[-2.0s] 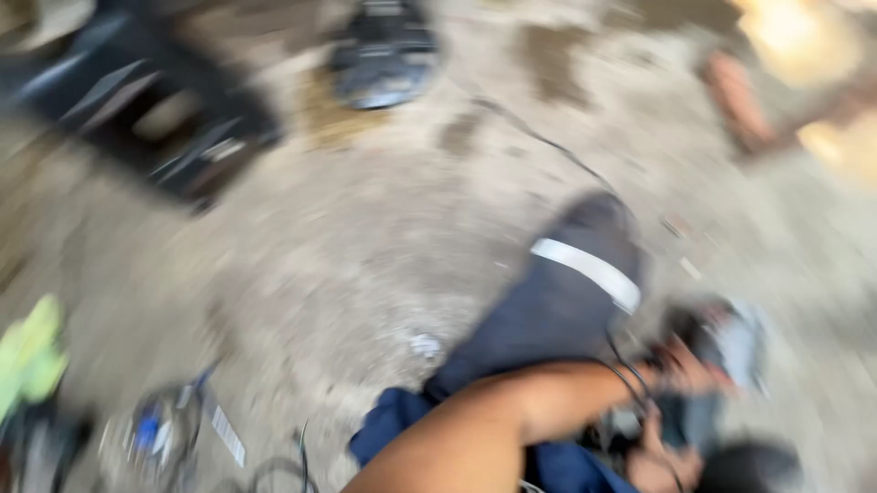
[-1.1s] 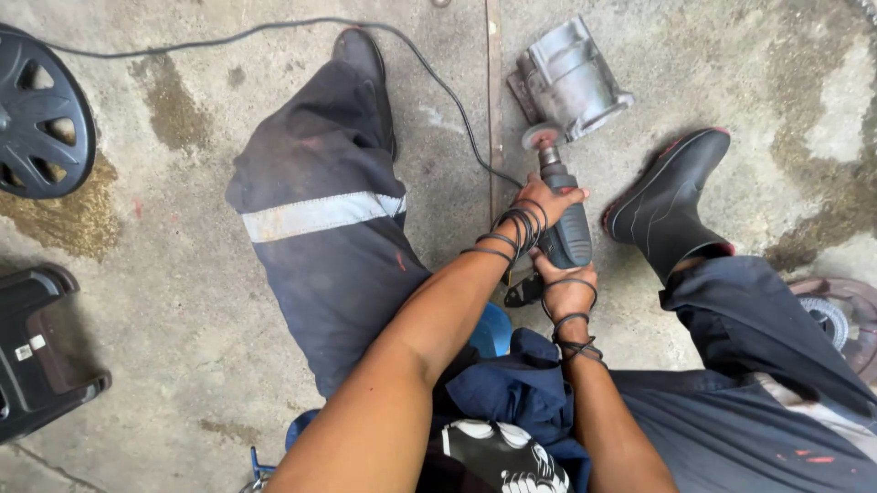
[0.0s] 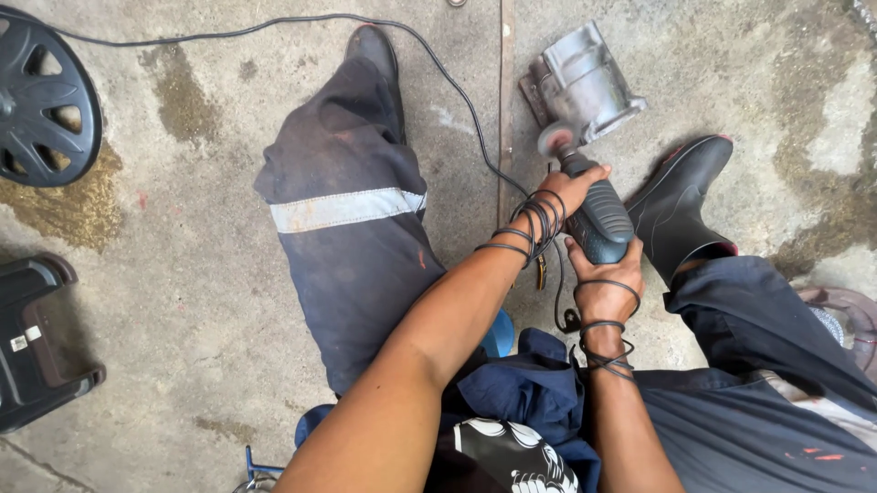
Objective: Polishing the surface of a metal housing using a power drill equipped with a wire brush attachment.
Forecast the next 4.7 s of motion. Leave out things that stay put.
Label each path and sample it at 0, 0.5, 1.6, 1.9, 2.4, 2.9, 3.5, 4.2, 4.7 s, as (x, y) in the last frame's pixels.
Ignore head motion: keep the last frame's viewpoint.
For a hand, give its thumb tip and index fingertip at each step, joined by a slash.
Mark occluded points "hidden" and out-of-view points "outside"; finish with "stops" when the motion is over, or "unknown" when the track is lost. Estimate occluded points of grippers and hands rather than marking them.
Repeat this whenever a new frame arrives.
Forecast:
corded power drill with wire brush: (593, 205) (586, 202) (572, 202) (581, 201) (556, 195) (558, 182) (561, 169) (571, 168) (576, 175)
left hand: (618, 174)/(580, 188) (608, 165)/(574, 184) (596, 164)/(557, 174) (602, 160)/(559, 167) (583, 154)/(543, 167) (581, 140)/(540, 155) (579, 121)/(545, 144) (596, 117)/(559, 148) (601, 128)/(563, 151)
right hand: (571, 239)/(616, 241) (562, 234)/(611, 229) (549, 229)/(598, 226) (553, 225)/(602, 226) (536, 221)/(581, 215) (535, 208)/(582, 202) (537, 195)/(584, 186) (544, 200)/(591, 188) (548, 203)/(597, 197)

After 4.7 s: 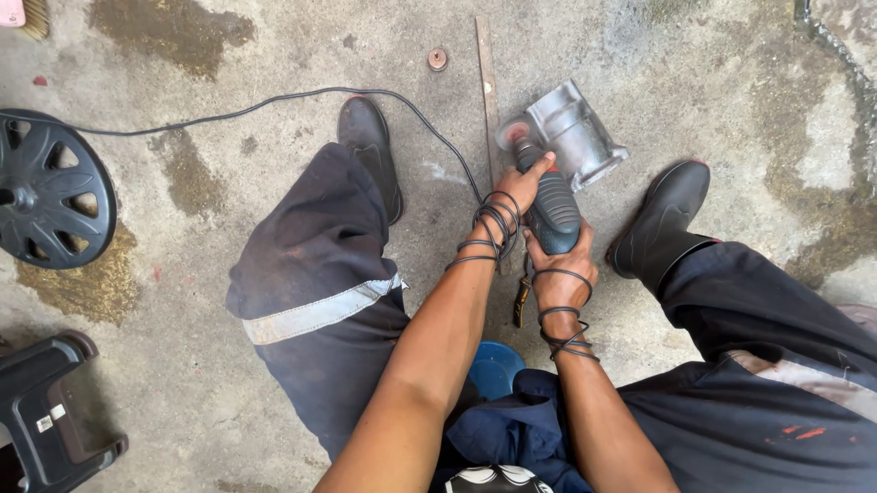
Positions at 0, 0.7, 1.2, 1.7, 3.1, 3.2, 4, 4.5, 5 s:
corded power drill with wire brush: (550, 200) (574, 223) (553, 223) (543, 219) (546, 228) (546, 234) (554, 228) (551, 231) (561, 233)
left hand: (564, 156)/(537, 178) (587, 184)/(552, 193) (564, 180)/(532, 192) (551, 179)/(522, 193) (554, 192)/(525, 206) (554, 191)/(526, 207) (561, 187)/(527, 195) (558, 194)/(528, 207) (568, 193)/(537, 203)
right hand: (525, 229)/(574, 219) (544, 250)/(592, 250) (532, 249)/(574, 249) (520, 247)/(565, 243) (525, 259)/(568, 256) (524, 258)/(567, 256) (529, 255)/(577, 254) (530, 260)/(572, 261) (539, 261)/(583, 260)

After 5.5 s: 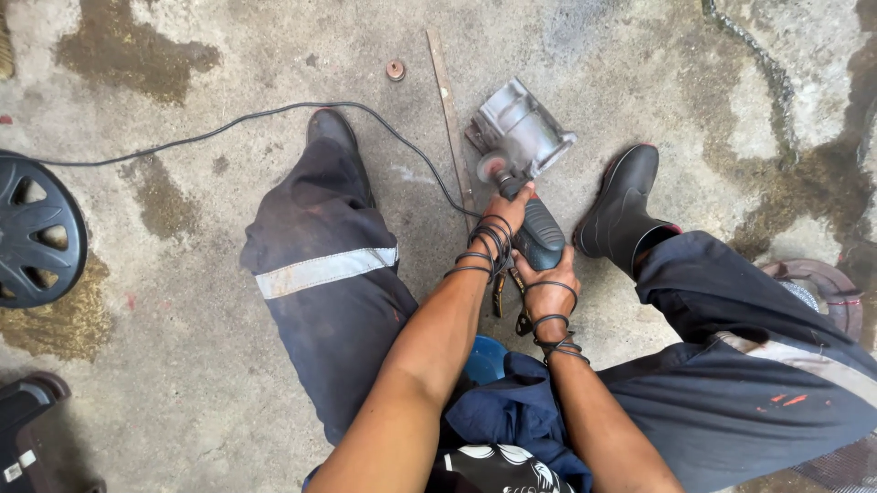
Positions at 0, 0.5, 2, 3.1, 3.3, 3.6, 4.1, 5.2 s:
corded power drill with wire brush: (532, 222) (546, 224) (437, 238) (441, 235) (443, 236) (445, 231) (449, 231) (477, 217)
silver metal housing: (519, 130) (519, 130) (519, 130) (519, 130) (519, 130) (519, 130) (498, 115) (492, 114)
pliers with yellow and black handles: (503, 285) (503, 285) (494, 275) (533, 223) (532, 209) (530, 193) (546, 169) (495, 260)
left hand: (536, 185)/(509, 199) (551, 185)/(520, 200) (450, 194)/(428, 214) (451, 206)/(422, 214) (454, 207)/(424, 214) (455, 205)/(428, 214) (456, 202)/(430, 209) (473, 175)/(454, 194)
right hand: (515, 248)/(555, 246) (525, 250)/(567, 247) (494, 296)/(512, 297) (522, 250)/(538, 254) (527, 239)/(548, 238) (531, 225)/(547, 221) (560, 207)/(566, 195) (509, 234)/(505, 237)

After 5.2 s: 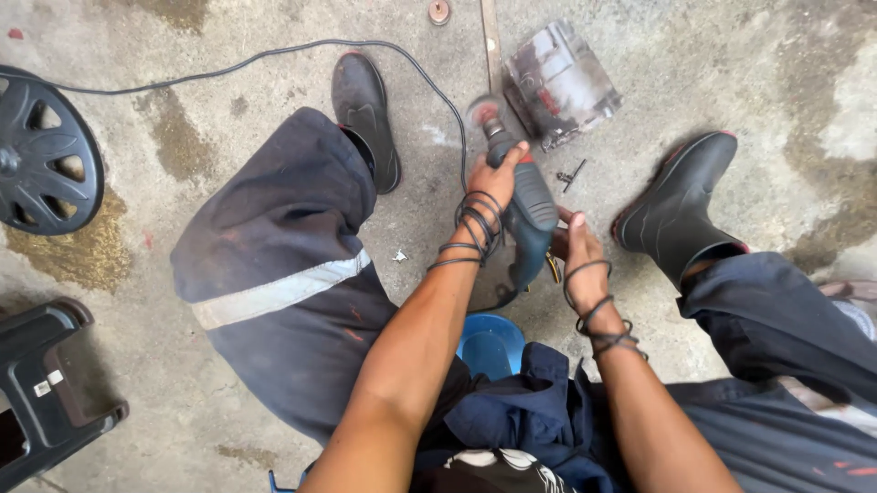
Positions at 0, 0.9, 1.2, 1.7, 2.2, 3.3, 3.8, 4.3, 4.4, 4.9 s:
corded power drill with wire brush: (525, 194) (610, 204) (604, 195) (577, 195) (568, 190) (586, 154) (543, 127) (535, 135) stops
left hand: (528, 147)/(502, 164) (622, 160)/(584, 171) (615, 153)/(576, 162) (616, 154)/(582, 158) (614, 150)/(575, 152) (622, 104)/(577, 117) (575, 68)/(539, 96) (559, 78)/(526, 100) stops
right hand: (560, 220)/(554, 220) (578, 236)/(622, 241) (573, 229)/(616, 234) (547, 236)/(597, 231) (542, 245)/(590, 223) (561, 206)/(605, 190) (536, 193)/(569, 163) (527, 193)/(560, 166) (525, 194)/(559, 167) (518, 191)/(553, 164)

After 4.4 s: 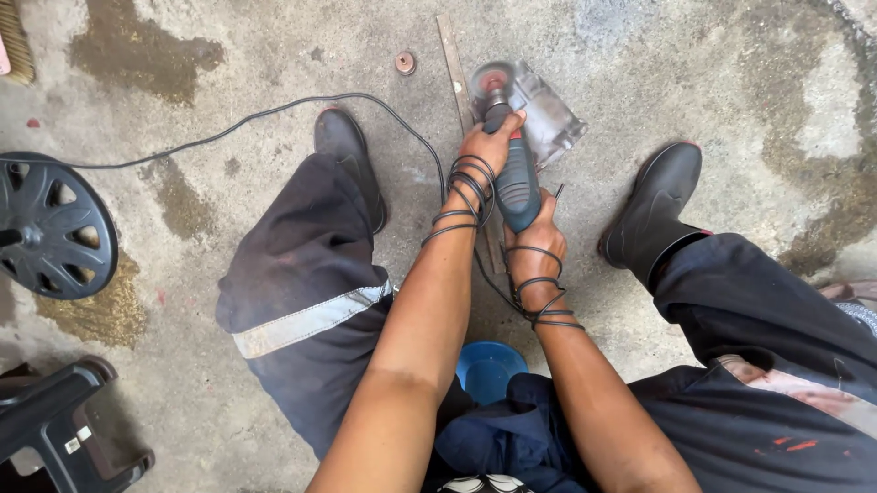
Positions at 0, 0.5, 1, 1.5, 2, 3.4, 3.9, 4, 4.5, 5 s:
corded power drill with wire brush: (514, 167) (508, 167) (505, 168) (522, 172) (533, 152) (507, 177) (518, 204) (511, 196) (510, 197) (508, 190)
left hand: (526, 118)/(501, 136) (528, 116)/(499, 134) (522, 114)/(494, 137) (522, 118)/(501, 152) (534, 94)/(504, 129) (503, 124)/(482, 150) (516, 147)/(496, 172) (512, 156)/(491, 181) (505, 150)/(493, 177) (504, 141)/(485, 169)
right hand: (508, 224)/(538, 197) (502, 222)/(533, 194) (502, 222)/(532, 192) (502, 211)/(547, 180) (512, 189)/(558, 160) (494, 215)/(536, 181) (506, 228)/(547, 204) (499, 234)/(539, 211) (494, 226)/(534, 202) (490, 218)/(532, 194)

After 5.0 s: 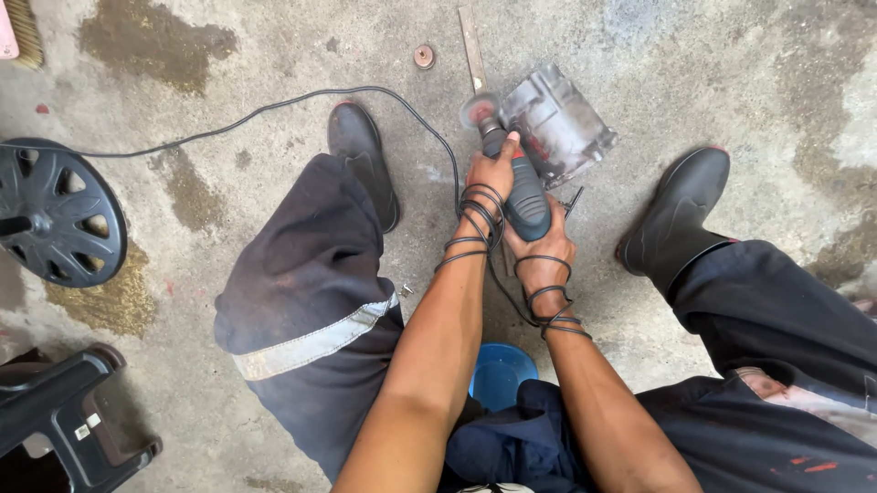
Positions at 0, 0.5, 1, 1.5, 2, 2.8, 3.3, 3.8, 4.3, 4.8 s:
corded power drill with wire brush: (519, 186) (529, 199) (535, 205) (538, 196) (551, 186) (557, 213) (553, 223) (546, 225) (552, 229) (556, 226)
left hand: (517, 136)/(496, 162) (524, 145)/(501, 166) (536, 154)/(506, 172) (545, 148)/(512, 164) (559, 139)/(526, 156) (555, 167)/(524, 181) (549, 171)/(517, 187) (547, 176)/(513, 190) (550, 180)/(520, 195) (554, 176)/(521, 191)
right hand: (500, 215)/(545, 191) (506, 227)/(551, 203) (514, 233)/(560, 214) (517, 230)/(563, 212) (529, 225)/(578, 206) (530, 249)/(578, 234) (528, 250)/(567, 238) (526, 251)/(565, 241) (531, 257)/(571, 247) (533, 256)/(573, 250)

